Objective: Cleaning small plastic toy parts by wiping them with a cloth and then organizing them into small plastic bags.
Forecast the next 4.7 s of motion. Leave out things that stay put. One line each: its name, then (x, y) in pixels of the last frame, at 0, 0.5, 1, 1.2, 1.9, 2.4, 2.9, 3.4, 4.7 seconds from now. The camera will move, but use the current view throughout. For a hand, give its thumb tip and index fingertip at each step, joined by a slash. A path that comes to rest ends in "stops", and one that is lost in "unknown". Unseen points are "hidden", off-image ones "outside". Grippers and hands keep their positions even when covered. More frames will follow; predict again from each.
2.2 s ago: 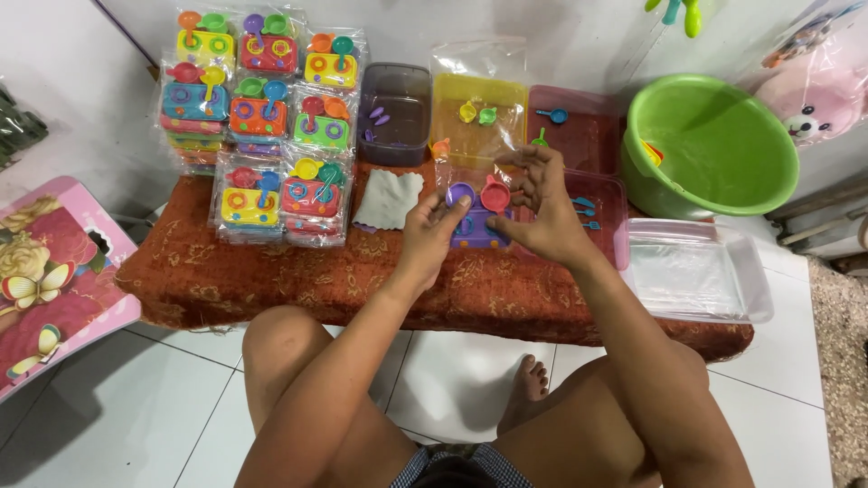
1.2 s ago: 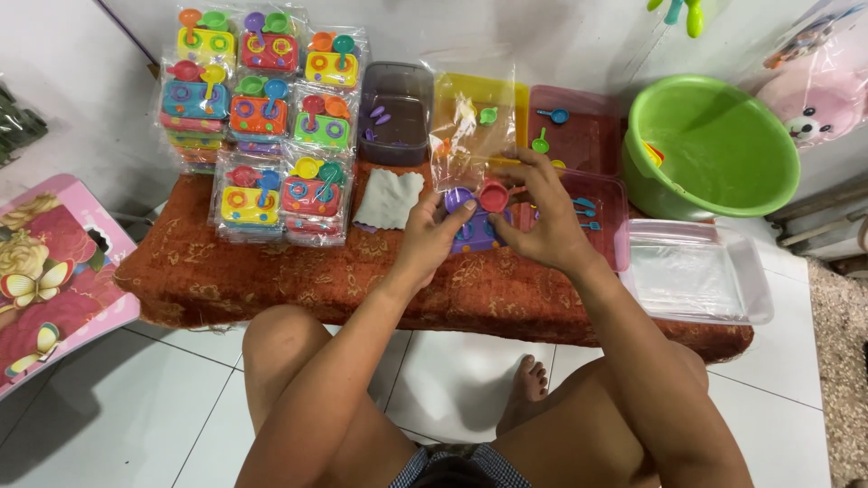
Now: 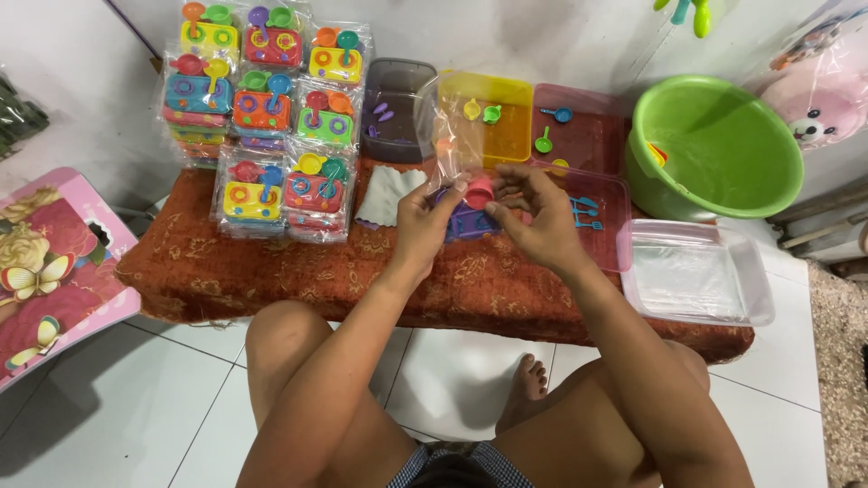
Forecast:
clear bag with purple toy stove set: (471, 207) (475, 215) (481, 219) (481, 223) (476, 216) (470, 212) (479, 216) (477, 209) (473, 207)
left hand: (473, 182)/(471, 187) (481, 193)/(476, 194) (481, 208)/(483, 197) (480, 203)/(481, 196) (470, 189)/(469, 184) (458, 187)/(459, 180) (476, 198)/(470, 185) (459, 180)/(459, 172) (460, 184)/(456, 184)
right hand: (487, 207)/(498, 166) (500, 193)/(502, 177) (508, 189)/(510, 177) (509, 190)/(516, 177) (490, 223)/(494, 193) (494, 219)/(501, 197) (501, 199)/(506, 177) (516, 182)/(523, 173) (512, 190)/(515, 182)

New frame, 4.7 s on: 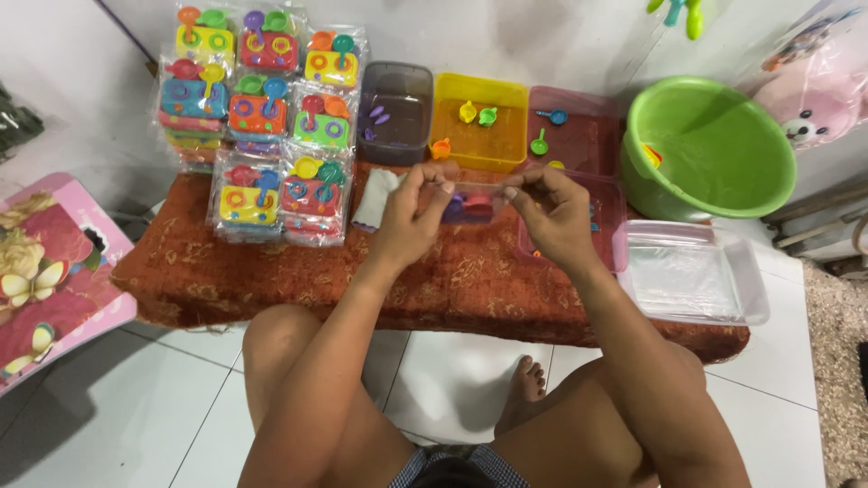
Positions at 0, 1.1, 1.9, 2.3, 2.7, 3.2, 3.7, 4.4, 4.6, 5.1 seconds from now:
clear bag with purple toy stove set: (469, 207) (318, 136) (235, 197) (236, 178) (255, 185) stops
small white and purple cloth: (374, 198) (374, 198) (374, 198) (374, 198) (397, 189) (382, 212) (381, 194) (467, 189) (451, 195) (459, 192)
yellow toy stove with blue burners: (650, 157) (650, 157) (650, 157) (650, 157) (650, 157) (634, 177) (653, 179) (529, 146) (460, 172) (482, 194)
left hand: (456, 185)/(452, 185) (287, 161)/(264, 129) (205, 202)/(200, 180) (233, 166)/(215, 134) (418, 220)/(395, 209) (387, 224)/(372, 217) (385, 206)/(366, 204) (444, 159)/(457, 155) (417, 153)/(438, 147) (447, 164)/(464, 170)
right hand: (509, 192)/(511, 183) (567, 162)/(587, 171) (601, 159)/(615, 162) (613, 151)/(600, 166) (681, 163)/(690, 164) (615, 204)/(633, 172) (651, 192)/(646, 196) (520, 162)/(521, 142) (456, 199)/(458, 170) (481, 225)/(484, 177)

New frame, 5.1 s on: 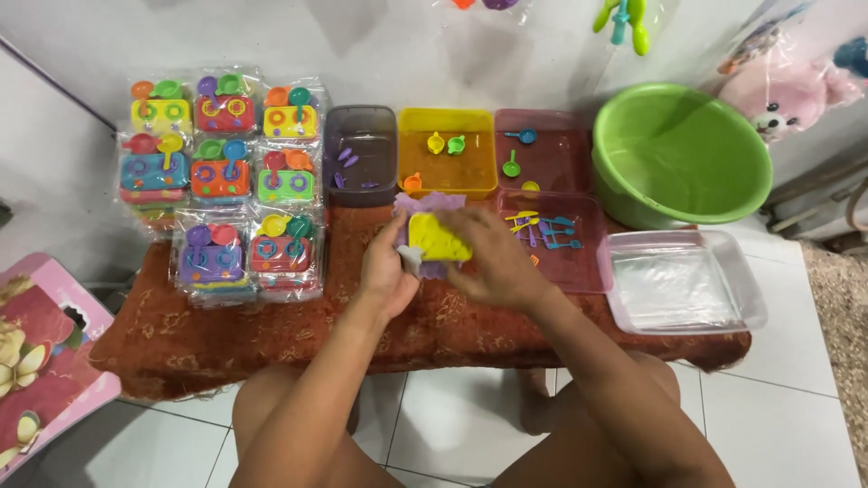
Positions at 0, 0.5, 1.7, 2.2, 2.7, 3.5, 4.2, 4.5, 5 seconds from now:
small white and purple cloth: (422, 233) (411, 229) (472, 212) (451, 192) (431, 200) (433, 201) (437, 210) (442, 207) (444, 198)
yellow toy stove with blue burners: (439, 237) (443, 225) (450, 218) (433, 218) (411, 206) (435, 228) (428, 208) (420, 205) (433, 214)
left hand: (404, 210)/(422, 213) (416, 212)/(420, 228) (476, 246)/(456, 208) (419, 216)/(434, 208) (394, 200)/(420, 201) (427, 206)/(435, 200) (428, 196)/(424, 188) (443, 209)/(416, 185) (431, 214)/(435, 191)
right hand: (447, 264)/(440, 219) (445, 246)/(450, 203) (455, 229)/(466, 208) (447, 235)/(447, 197) (444, 231)/(428, 209) (447, 223)/(435, 189) (451, 220)/(430, 197) (461, 217)/(436, 203) (458, 214)/(439, 184)

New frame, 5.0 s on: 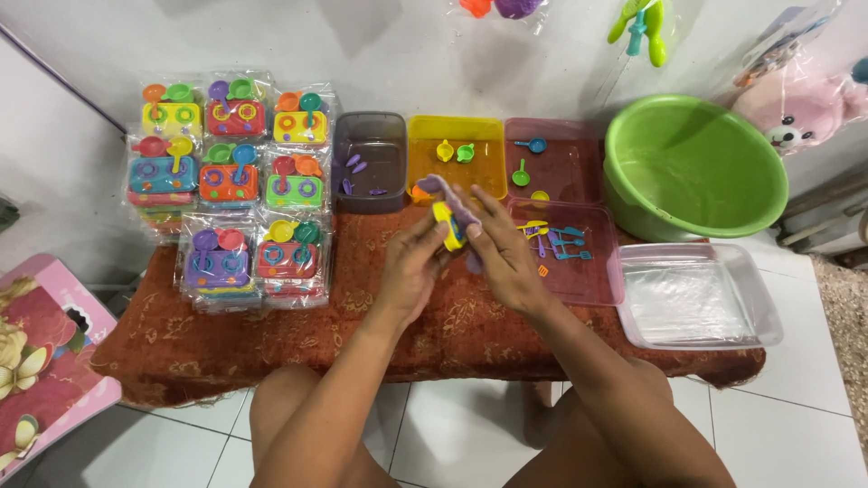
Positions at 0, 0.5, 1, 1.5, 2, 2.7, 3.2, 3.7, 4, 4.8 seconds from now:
small white and purple cloth: (458, 210) (457, 213) (461, 213) (466, 210) (475, 215) (467, 209) (465, 229) (471, 240) (467, 239) (462, 228)
left hand: (444, 226)/(448, 202) (442, 238)/(446, 203) (478, 266)/(446, 193) (483, 258)/(460, 195) (481, 264)/(458, 192) (470, 253)/(454, 199) (444, 225)/(442, 199) (432, 219)/(458, 226) (429, 216)/(457, 227) (416, 202)/(450, 198)
right hand: (472, 227)/(453, 196) (471, 231)/(449, 199) (479, 227)/(455, 197) (483, 223)/(460, 197) (486, 219)/(466, 212) (486, 214)/(465, 199) (472, 228)/(454, 218) (477, 223)/(447, 211) (473, 224)/(445, 212) (471, 227)/(447, 213)

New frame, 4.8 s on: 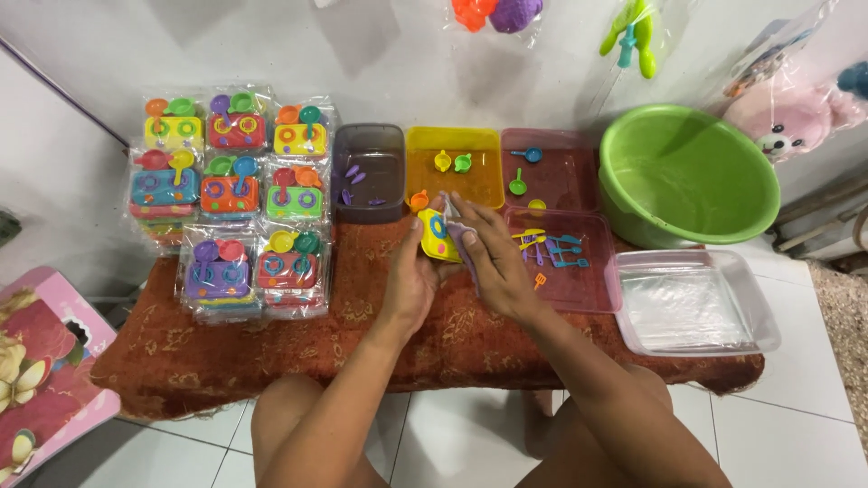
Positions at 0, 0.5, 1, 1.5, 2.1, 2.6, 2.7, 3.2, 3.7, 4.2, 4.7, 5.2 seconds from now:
small white and purple cloth: (460, 237) (441, 231) (453, 239) (448, 244) (452, 245) (449, 244) (447, 239) (439, 240) (443, 247) (445, 227) (426, 232) (422, 239)
yellow toy stove with blue burners: (438, 236) (412, 232) (429, 240) (431, 244) (434, 248) (424, 237) (420, 238) (410, 235) (411, 235) (435, 242) (401, 231) (395, 221)
left hand: (413, 212)/(447, 208) (382, 227)/(412, 194) (404, 232)/(431, 200) (419, 227)/(447, 215) (418, 251)/(411, 196) (403, 244)/(415, 194) (391, 241)/(413, 196) (377, 221)/(405, 205) (374, 235)/(403, 201) (411, 233)/(434, 213) (369, 223)/(402, 204) (370, 220)/(401, 213)
right hand: (468, 236)/(445, 223) (447, 248)/(426, 232) (457, 237)/(438, 218) (461, 236)/(439, 209) (461, 242)/(444, 212) (457, 239)/(445, 204) (452, 246)/(442, 209) (448, 250)/(434, 216) (452, 245)/(437, 214) (454, 242)/(437, 212) (432, 265)/(418, 233) (428, 270)/(412, 237)

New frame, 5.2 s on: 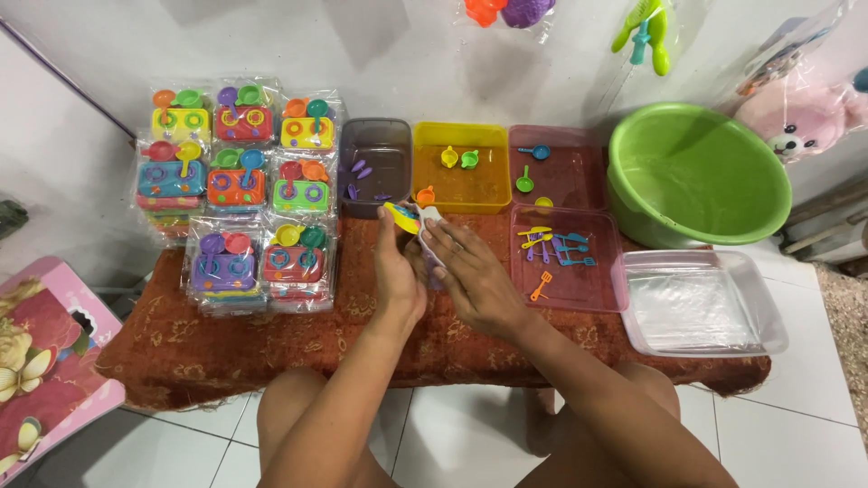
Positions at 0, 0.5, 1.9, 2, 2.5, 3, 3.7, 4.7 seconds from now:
small white and purple cloth: (430, 237) (444, 257) (460, 247) (473, 239) (490, 241) (513, 259) (484, 265) (486, 267)
yellow toy stove with blue burners: (403, 218) (412, 213) (436, 231) (440, 227) (460, 240) (483, 280) (466, 300) (467, 282)
left hand: (377, 217)/(408, 210) (394, 200)/(405, 201) (449, 236)/(452, 201) (448, 230)/(447, 198) (474, 248)/(463, 211) (499, 285)/(497, 246) (479, 306)/(484, 308) (479, 296)/(490, 274)
right hand: (436, 268)/(420, 235) (463, 244)/(440, 239) (467, 239)/(476, 210) (476, 230)/(493, 220) (493, 239)/(533, 214) (520, 256)/(523, 248) (498, 278)/(491, 277) (498, 276)/(494, 269)

